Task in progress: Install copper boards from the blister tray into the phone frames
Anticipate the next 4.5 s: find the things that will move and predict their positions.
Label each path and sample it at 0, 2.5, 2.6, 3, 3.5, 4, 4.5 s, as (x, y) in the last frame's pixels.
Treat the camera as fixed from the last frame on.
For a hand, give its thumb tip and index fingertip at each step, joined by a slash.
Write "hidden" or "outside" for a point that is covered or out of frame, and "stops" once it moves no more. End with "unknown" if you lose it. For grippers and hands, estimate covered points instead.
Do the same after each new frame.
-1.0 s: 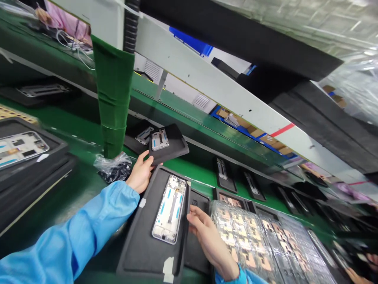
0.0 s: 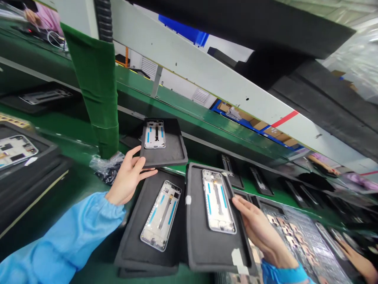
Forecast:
black foam tray with phone frame: (164, 143) (157, 201) stops
taped black foam tray with phone frame: (217, 219) (208, 161) stops
copper circuit board: hidden hidden hidden (153, 209) (155, 224) (153, 228) (152, 231)
right hand: (228, 199)/(228, 198) (196, 228)/(192, 230) (200, 218)/(198, 222) (200, 215)/(198, 221) (169, 226)/(165, 233) (164, 228)/(163, 236) (164, 229)/(161, 240)

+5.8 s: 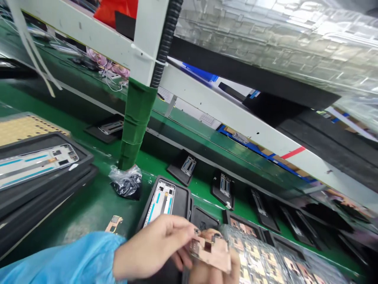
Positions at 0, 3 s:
copper circuit board: (210, 252) (166, 190)
left hand: (190, 221)/(195, 228) (147, 215)/(157, 200)
right hand: (218, 258)/(210, 243) (169, 193)/(158, 183)

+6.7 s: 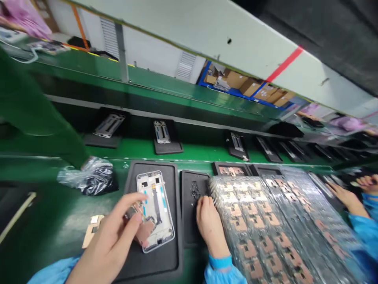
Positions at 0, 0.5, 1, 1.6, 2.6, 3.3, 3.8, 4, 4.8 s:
copper circuit board: (141, 223) (144, 238) (148, 256) (149, 241) (144, 222) (141, 227) (140, 223) (141, 223) (148, 221)

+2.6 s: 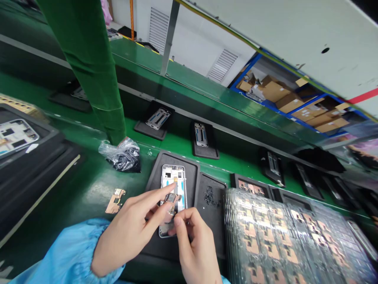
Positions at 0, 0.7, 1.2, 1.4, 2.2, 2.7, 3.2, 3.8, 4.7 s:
copper circuit board: (170, 211) (167, 215) (167, 211) (167, 211) (174, 212) (172, 209) (152, 184) (167, 207) (168, 209)
left hand: (168, 203)/(178, 185) (170, 203)/(176, 186) (168, 200)/(174, 184) (166, 199)/(172, 184) (171, 220)/(181, 229) (167, 210)/(175, 218) (155, 187)/(160, 187) (162, 214)/(171, 224) (167, 214)/(176, 204)
right hand: (177, 215)/(173, 224) (173, 219)/(173, 234) (175, 218)/(172, 231) (175, 216)/(170, 226) (179, 220)/(176, 229) (188, 217)/(184, 221) (171, 226)/(166, 227) (178, 216)/(176, 224) (176, 217)/(174, 229)

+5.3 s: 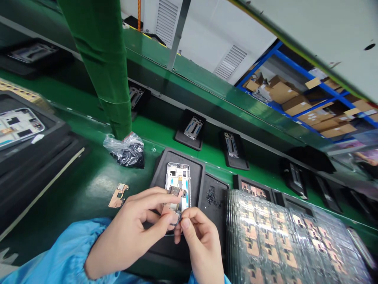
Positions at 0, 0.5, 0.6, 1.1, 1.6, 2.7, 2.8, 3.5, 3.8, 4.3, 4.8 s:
copper circuit board: (173, 205) (175, 205) (176, 206) (175, 208) (173, 210) (180, 216) (178, 214) (174, 215) (173, 213) (173, 216) (224, 247)
left hand: (172, 212)/(181, 203) (168, 216)/(184, 221) (170, 218)/(185, 224) (172, 222)/(183, 233) (168, 220)/(182, 219) (173, 224)/(178, 232) (176, 223)/(179, 226) (170, 222)/(180, 226) (175, 222)/(176, 211) (177, 226)/(179, 215) (220, 242)/(211, 231)
right hand: (183, 214)/(178, 223) (184, 217)/(180, 227) (184, 221)/(180, 230) (181, 227)/(177, 235) (181, 227)/(180, 233) (189, 222)/(186, 232) (186, 222)/(184, 230) (183, 220)/(182, 236) (188, 222)/(178, 234) (183, 223)/(182, 242) (210, 239)/(219, 243)

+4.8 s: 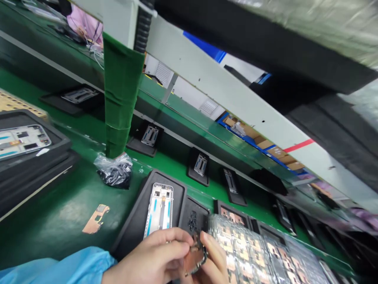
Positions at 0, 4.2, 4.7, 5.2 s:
right hand: (185, 253)/(191, 253) (240, 248)/(241, 260) (280, 254)/(284, 249) (281, 223)/(281, 236)

